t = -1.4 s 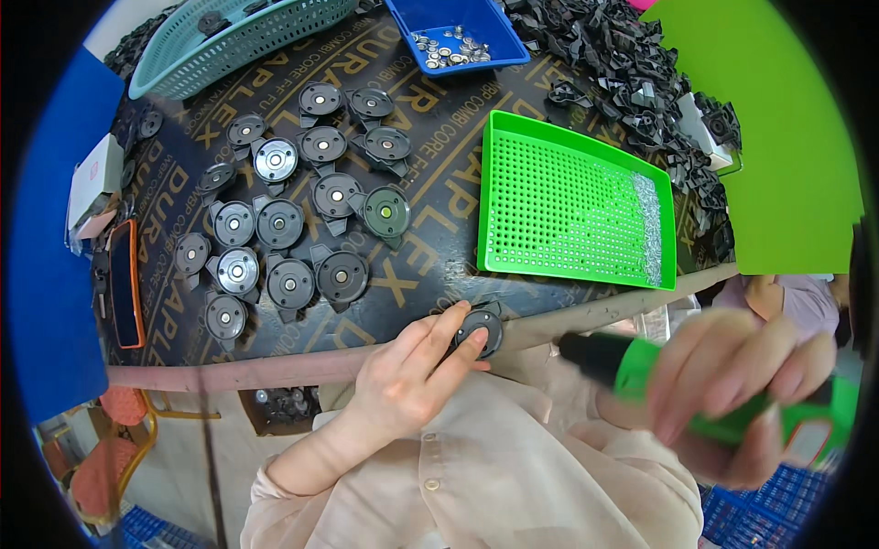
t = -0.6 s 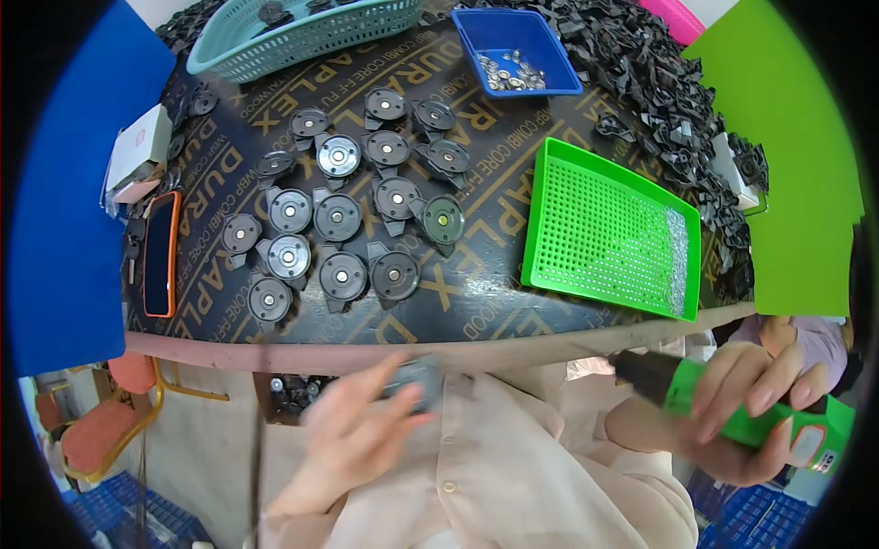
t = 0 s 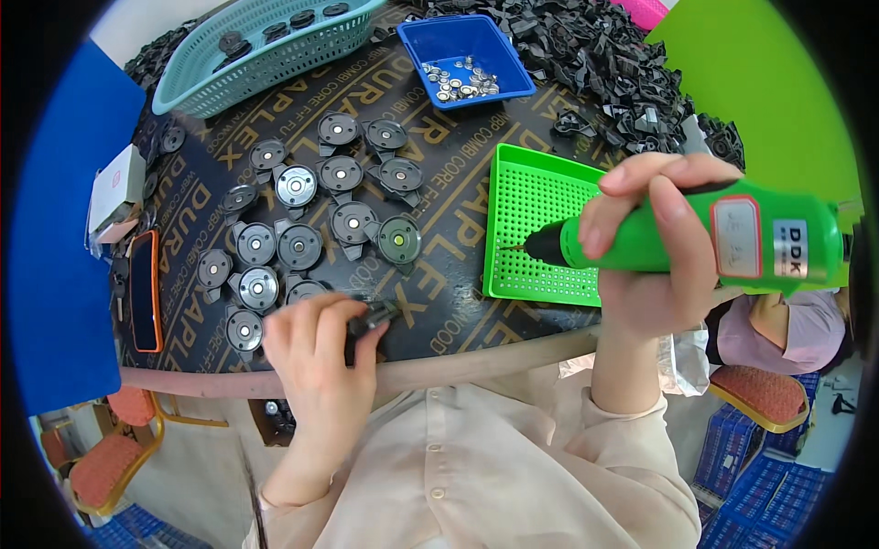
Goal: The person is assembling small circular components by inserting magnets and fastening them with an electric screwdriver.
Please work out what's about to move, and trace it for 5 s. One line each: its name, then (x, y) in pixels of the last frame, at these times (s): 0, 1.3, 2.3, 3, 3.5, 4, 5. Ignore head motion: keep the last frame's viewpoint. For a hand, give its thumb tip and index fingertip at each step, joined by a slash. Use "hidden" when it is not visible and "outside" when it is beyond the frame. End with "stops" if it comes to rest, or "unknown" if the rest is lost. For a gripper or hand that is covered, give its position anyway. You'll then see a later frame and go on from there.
green electric screwdriver: (694, 236) (671, 377) (672, 217) (645, 420) (689, 255) (671, 234) (653, 421)
round black plastic component: (365, 316) (474, 347) stops
left hand: (364, 328)/(349, 309) (467, 376)/(470, 348) (464, 370)/(469, 345) (467, 373)/(468, 350) (467, 370)/(469, 345) stops
right hand: (677, 196)/(669, 157) (658, 382)/(693, 328) (622, 175)/(617, 141) (577, 443)/(631, 388) (698, 211)/(690, 161) (629, 187)/(630, 158) (633, 449)/(672, 403)

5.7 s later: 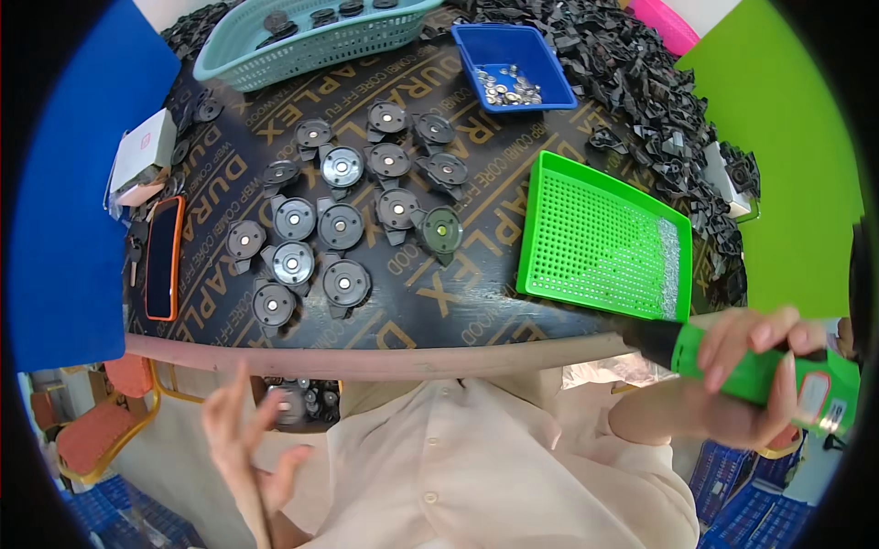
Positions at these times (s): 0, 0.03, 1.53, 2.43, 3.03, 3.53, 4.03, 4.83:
green electric screwdriver: (749, 368) (753, 361) (697, 374) (700, 274) (709, 301) (680, 396) (709, 298) (694, 275)
round black plastic component: (346, 284) (346, 284) (493, 349) (500, 350) stops
left hand: (312, 425)/(293, 397) (300, 416)/(279, 390) (486, 374)/(492, 345) (497, 371)/(502, 349) (505, 374)/(510, 348) (505, 375)/(506, 347) (505, 377)/(508, 349) (499, 376)/(505, 342)
right hand: (784, 380)/(806, 338) (787, 363)/(806, 320) (712, 395)/(741, 339) (700, 247)/(695, 206) (753, 297)/(747, 250) (639, 421)/(681, 375) (726, 282)/(730, 234) (685, 241)/(678, 211)

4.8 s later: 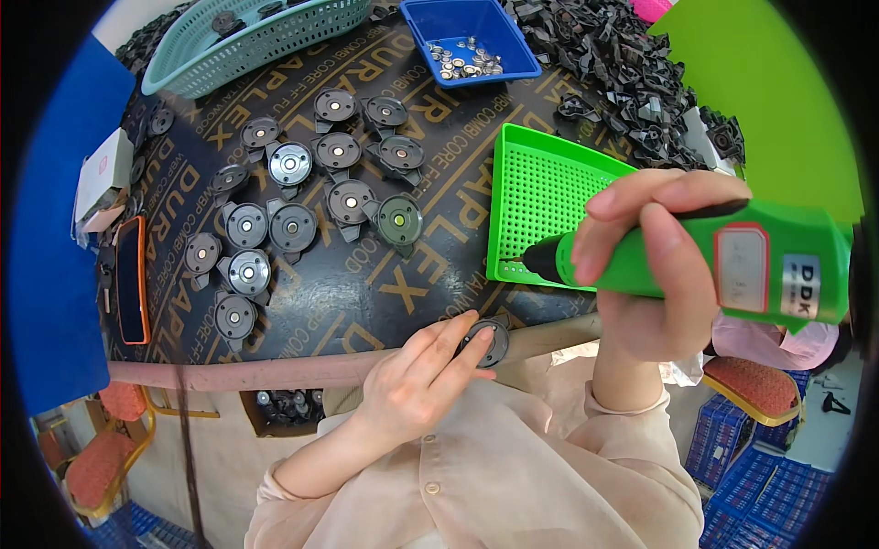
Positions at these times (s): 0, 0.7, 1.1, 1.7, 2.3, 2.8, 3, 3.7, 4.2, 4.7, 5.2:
green electric screwdriver: (689, 257) (669, 441) (739, 387) (749, 314) (721, 262) (718, 264) (736, 345) (700, 379) (720, 369) (706, 272) (698, 402)
round black plastic component: (485, 342) (486, 339) (360, 402) hidden hidden hidden hidden hidden hidden hidden hidden
round black plastic component: (398, 220) (398, 220) (398, 220) (425, 242) (482, 343) (495, 338) stops
left hand: (480, 368)/(482, 333) (481, 366)/(482, 330) (379, 433)/(358, 389) (418, 266)/(399, 216) (468, 348)/(459, 282) (479, 371)/(492, 339) (481, 368)/(495, 337) stops
right hand: (677, 216)/(668, 181) (611, 467)/(666, 424) (761, 423)/(791, 368) (778, 303)/(795, 250) (700, 227)/(696, 201) (700, 228)/(697, 195) (769, 351)/(782, 299) (691, 399)/(724, 353) (733, 389)/(759, 341) (699, 242)/(698, 200) (723, 428)/(766, 375)

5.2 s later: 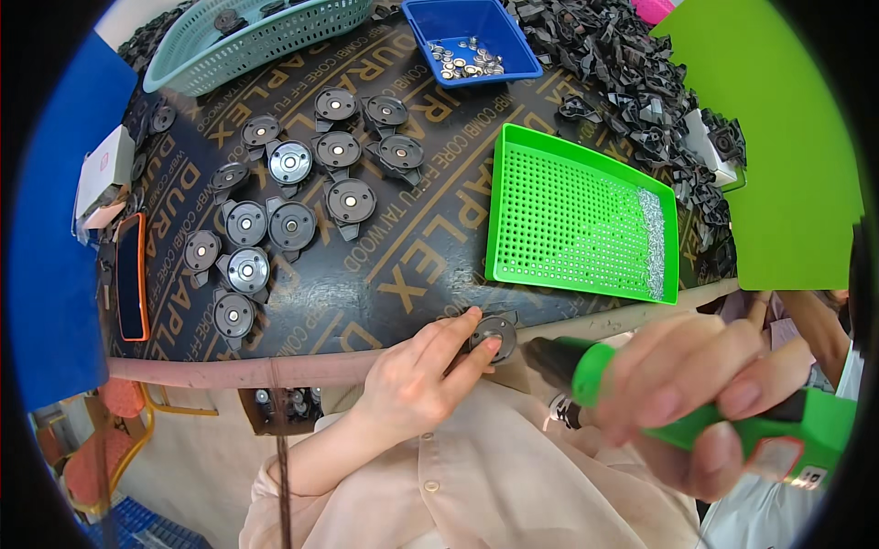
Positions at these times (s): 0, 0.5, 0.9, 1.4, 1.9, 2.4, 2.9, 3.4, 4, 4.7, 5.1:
green electric screwdriver: (694, 405) (667, 418) (697, 272) (709, 287) (677, 417) (719, 420) (744, 334) (720, 280) (719, 286) (687, 388) (721, 308)
round black plastic component: (492, 339) (492, 337) (490, 338) (492, 339) (494, 337) (417, 383) hidden hidden hidden hidden hidden
round black plastic component: (233, 316) (233, 316) (233, 316) (233, 316) (233, 316) (233, 316) (233, 315) (414, 355) (476, 337) (480, 341) (479, 344)
left hand: (478, 362)/(485, 336) (478, 365)/(485, 338) (481, 362)/(485, 336) (484, 363)/(490, 336) (478, 362)/(492, 336) (409, 417)/(409, 385) (230, 328)/(210, 317) (407, 366)/(397, 330) (473, 374)/(482, 341) (471, 364)/(477, 341) (472, 363)/(477, 343)
right hand: (720, 432)/(763, 378) (598, 455)/(656, 402) (696, 238)/(695, 190) (729, 260)/(725, 215) (648, 447)/(695, 403) (735, 463)/(772, 403) (775, 329)/(791, 272) (714, 249)/(716, 202) (735, 262)/(735, 213) (648, 409)/(687, 364) (753, 308)/(758, 253)

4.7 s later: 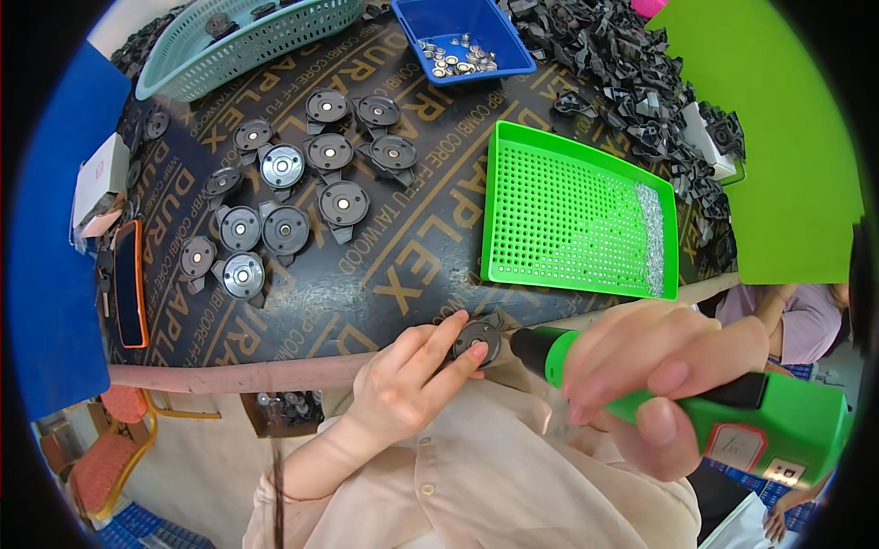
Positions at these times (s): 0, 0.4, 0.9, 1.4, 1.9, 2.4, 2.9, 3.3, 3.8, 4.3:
green electric screwdriver: (684, 394) (721, 308) (718, 278) (711, 277) (684, 405) (717, 379) (719, 269) (728, 284) (684, 425) (730, 389)
round black plastic component: (477, 342) (476, 345) (474, 344) (490, 343) (494, 342) (491, 342) (490, 344) (493, 344) (492, 342) (373, 400)
left hand: (468, 364)/(474, 341) (470, 364)/(473, 343) (468, 363)/(472, 343) (478, 368)/(488, 343) (488, 364)/(487, 343) (481, 365)/(489, 344) (480, 368)/(491, 339) (483, 364)/(492, 336) (479, 364)/(491, 336) (385, 427)/(371, 394)
right hand: (643, 414)/(684, 369) (754, 308)/(759, 250) (721, 242)/(729, 201) (714, 242)/(713, 198) (670, 459)/(718, 399) (730, 390)/(756, 343) (716, 230)/(720, 198) (761, 266)/(762, 213) (655, 454)/(697, 407) (767, 422)/(791, 360)

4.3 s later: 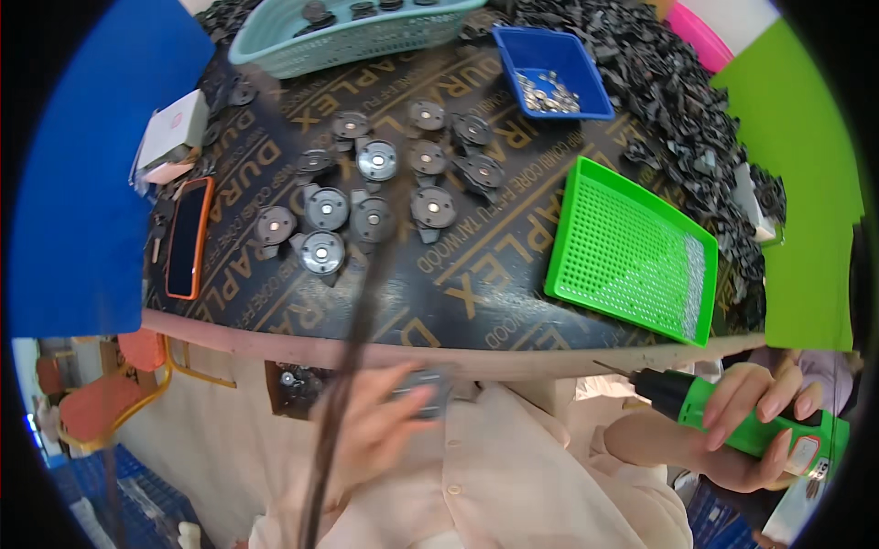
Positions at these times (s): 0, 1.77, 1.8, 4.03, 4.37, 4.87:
green electric screwdriver: (742, 419) (745, 395) (736, 397) (696, 414) (741, 394) (746, 321)
round black plastic component: (323, 253) (535, 353) stops
left hand: (420, 423)/(416, 388) (520, 376)/(531, 349) stops
right hand: (771, 449)/(796, 396) (771, 396)/(795, 353) (758, 409)/(785, 365) (651, 446)/(700, 398) (744, 419)/(771, 375) (741, 290)/(755, 261)

